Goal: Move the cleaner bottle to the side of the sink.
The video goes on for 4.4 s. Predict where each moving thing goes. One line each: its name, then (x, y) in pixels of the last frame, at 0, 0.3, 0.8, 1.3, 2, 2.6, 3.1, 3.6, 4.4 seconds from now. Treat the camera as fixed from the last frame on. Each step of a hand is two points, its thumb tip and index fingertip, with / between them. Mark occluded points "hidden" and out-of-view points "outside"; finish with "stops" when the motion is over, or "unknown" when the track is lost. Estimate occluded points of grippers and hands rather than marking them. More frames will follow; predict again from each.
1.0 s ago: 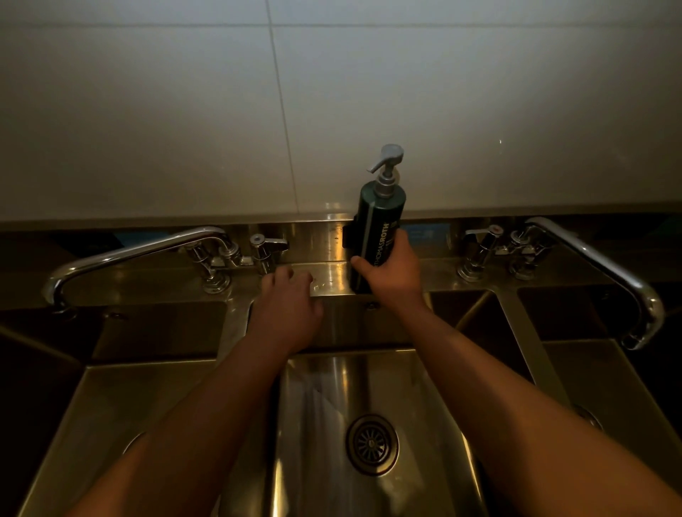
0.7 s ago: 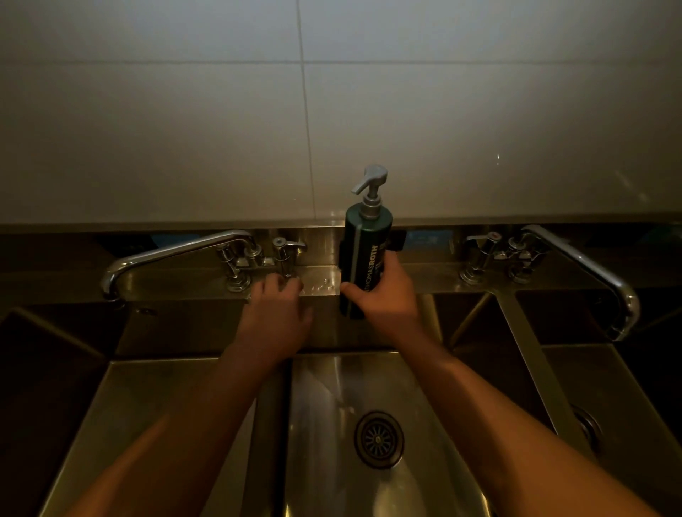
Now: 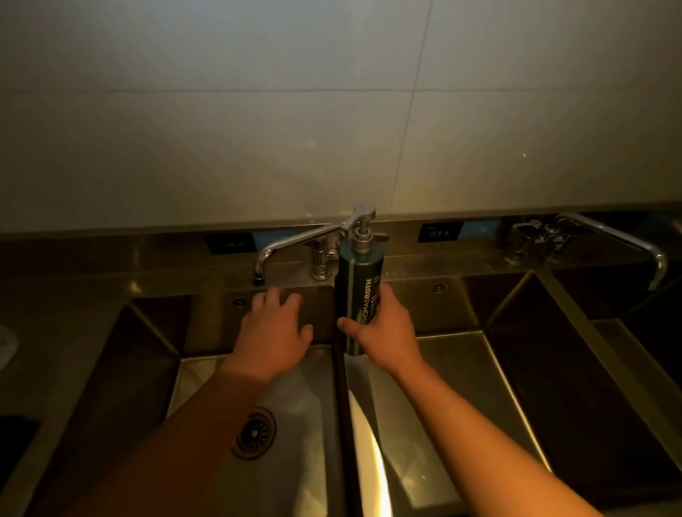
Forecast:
dark green pump bottle: (359, 290) (332, 300) (251, 333) (141, 345) (34, 334) (23, 323) (22, 336) (22, 338) (35, 333)
left hand: (312, 322)/(303, 294) (284, 341)/(274, 310) (186, 369)/(180, 331) (55, 385)/(64, 354) outside outside outside outside outside
right hand: (339, 321)/(361, 285) (311, 338)/(335, 302) (224, 373)/(255, 333) (109, 388)/(147, 342) (0, 373)/(42, 332) outside/(32, 320) outside/(34, 328) outside/(29, 334) (5, 372)/(45, 343)

